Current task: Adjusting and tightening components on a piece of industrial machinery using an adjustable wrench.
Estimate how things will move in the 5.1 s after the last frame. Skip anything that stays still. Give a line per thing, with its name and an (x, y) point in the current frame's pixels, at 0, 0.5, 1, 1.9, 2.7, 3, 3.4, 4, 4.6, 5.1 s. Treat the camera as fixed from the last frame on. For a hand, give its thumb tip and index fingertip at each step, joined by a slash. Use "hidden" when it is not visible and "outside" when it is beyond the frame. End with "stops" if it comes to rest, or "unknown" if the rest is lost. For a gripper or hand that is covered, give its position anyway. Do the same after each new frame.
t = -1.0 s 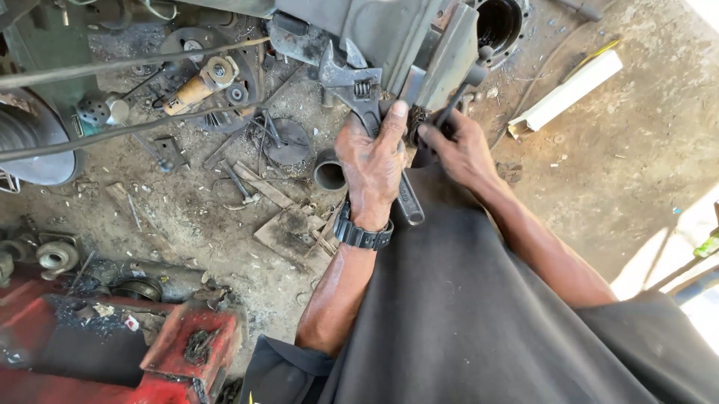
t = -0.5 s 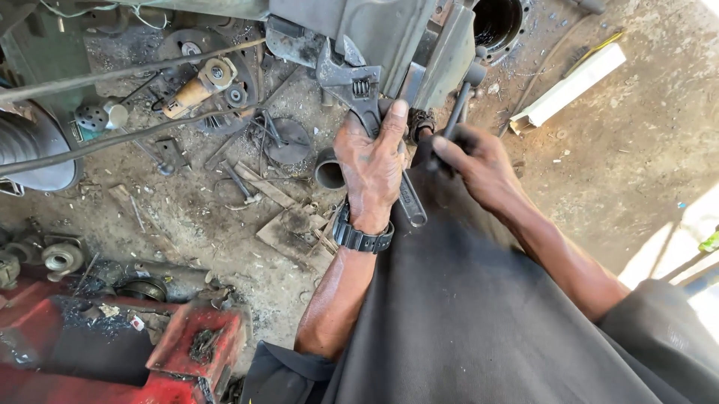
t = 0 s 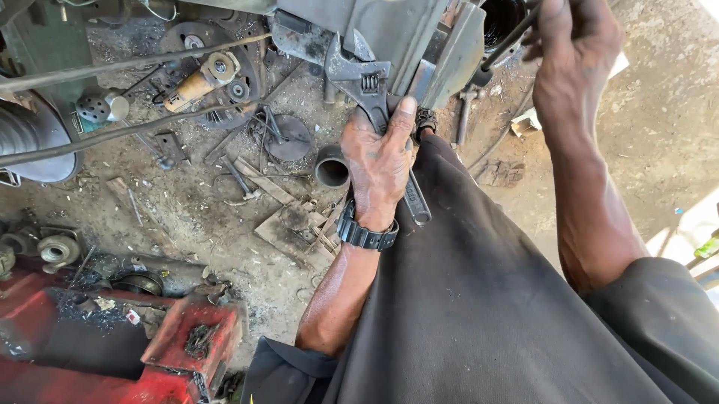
adjustable wrench: (380, 121) (381, 121) (378, 118) (409, 135) (411, 129) (410, 133) (407, 131) (415, 133) (411, 127) (413, 125)
steel vise handle with ball ends: (509, 42) (491, 51) (479, 72) (484, 75) (488, 75) (478, 75) stops
left hand: (409, 100)/(409, 117) (409, 100)/(407, 121) (405, 102)/(404, 116) (415, 147)/(424, 161) (422, 130)/(427, 138) (410, 141)/(427, 129) (419, 128)/(427, 153) (414, 135)/(425, 131) (410, 126)/(425, 150) (403, 125)/(416, 147)
right hand: outside/(540, 12) outside/(518, 14) (495, 41)/(460, 27) (485, 62)/(481, 27) (485, 62)/(480, 81) (500, 70)/(495, 63) (442, 120)/(434, 126) (442, 112)/(435, 134) (437, 112)/(431, 136) (440, 113)/(430, 139)

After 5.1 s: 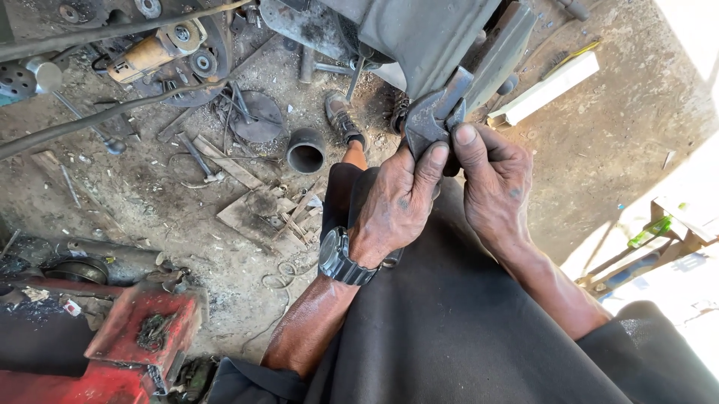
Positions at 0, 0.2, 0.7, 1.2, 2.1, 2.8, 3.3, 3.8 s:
adjustable wrench: (429, 137) (429, 136) (428, 135) (426, 134) (414, 162) (401, 144) (420, 139) (404, 144)
steel vise handle with ball ends: (508, 84) (508, 84) (508, 84) (508, 84) (508, 84) (487, 70) (490, 78) (613, 15)
left hand: (422, 139)/(431, 162) (421, 137)/(430, 161) (418, 134)/(423, 157) (412, 132)/(414, 153) (422, 167)/(419, 176) (443, 106)/(432, 138) (455, 100)/(447, 142) (435, 103)/(431, 124)
right hand: (461, 126)/(444, 152) (462, 126)/(445, 150) (464, 125)/(447, 150) (463, 132)/(446, 155) (448, 150)/(437, 174) outside outside outside

